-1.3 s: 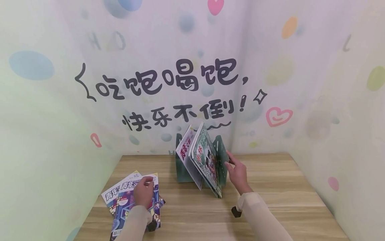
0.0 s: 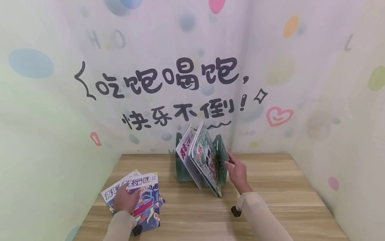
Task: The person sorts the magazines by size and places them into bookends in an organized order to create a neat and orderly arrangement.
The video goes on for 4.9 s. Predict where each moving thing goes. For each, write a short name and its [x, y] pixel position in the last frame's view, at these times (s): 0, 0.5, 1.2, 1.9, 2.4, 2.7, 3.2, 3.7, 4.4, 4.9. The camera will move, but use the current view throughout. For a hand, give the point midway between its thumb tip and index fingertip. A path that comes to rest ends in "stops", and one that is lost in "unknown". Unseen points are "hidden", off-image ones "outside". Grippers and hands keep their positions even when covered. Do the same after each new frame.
purple illustrated magazine: [138, 204] [139, 204] [144, 203] [150, 204] [152, 199] [154, 194] [155, 186] [151, 178] [147, 170] [144, 160]
left hand: [133, 187] [134, 192] [130, 194] [134, 193] [137, 185] [139, 180] [142, 173] [139, 166] [136, 155] [133, 148]

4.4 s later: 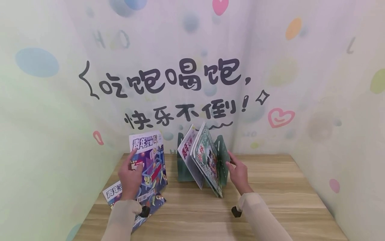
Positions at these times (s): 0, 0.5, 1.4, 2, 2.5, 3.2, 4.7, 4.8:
purple illustrated magazine: [149, 169] [146, 160] [146, 142] [146, 131] [147, 123] [164, 127] [178, 148] [179, 148]
left hand: [138, 155] [135, 147] [135, 131] [136, 121] [136, 114] [152, 117] [169, 136] [169, 137]

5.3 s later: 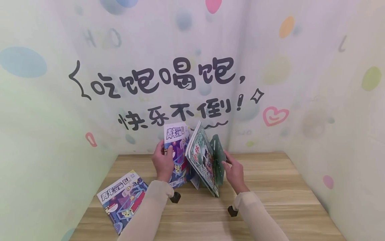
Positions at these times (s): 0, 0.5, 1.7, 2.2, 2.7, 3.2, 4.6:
purple illustrated magazine: [178, 155] [180, 160] [182, 166] [183, 165] [184, 161] [185, 160] [187, 159]
left hand: [168, 141] [170, 146] [171, 156] [172, 157] [174, 158] [176, 160] [179, 163]

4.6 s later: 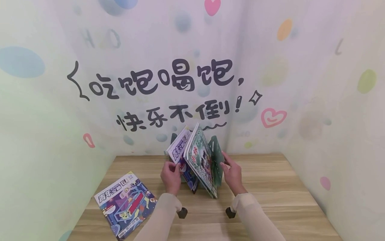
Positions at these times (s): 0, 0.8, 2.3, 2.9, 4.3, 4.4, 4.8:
left hand: [178, 164] [176, 165] [140, 181] [126, 193] [114, 201] stops

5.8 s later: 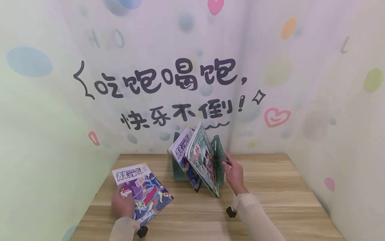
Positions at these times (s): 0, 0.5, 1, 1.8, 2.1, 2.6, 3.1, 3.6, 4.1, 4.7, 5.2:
purple illustrated magazine: [142, 195] [143, 191] [145, 184] [142, 176] [144, 174] [142, 165] [141, 154] [141, 140] [144, 130] [160, 134] [166, 142]
left hand: [125, 190] [128, 185] [131, 177] [134, 166] [135, 166] [132, 158] [131, 148] [131, 135] [137, 125] [151, 130] [158, 136]

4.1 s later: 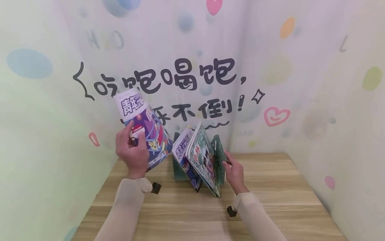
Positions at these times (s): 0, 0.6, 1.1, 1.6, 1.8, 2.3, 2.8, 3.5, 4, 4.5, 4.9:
purple illustrated magazine: [144, 131] [160, 134] [166, 142] [172, 148] [174, 151] [179, 156] [181, 161] [186, 170] [187, 172] [182, 165] [182, 161]
left hand: [137, 126] [151, 130] [158, 136] [163, 142] [164, 144] [165, 148] [168, 152] [173, 160] [174, 160] [171, 158] [170, 159]

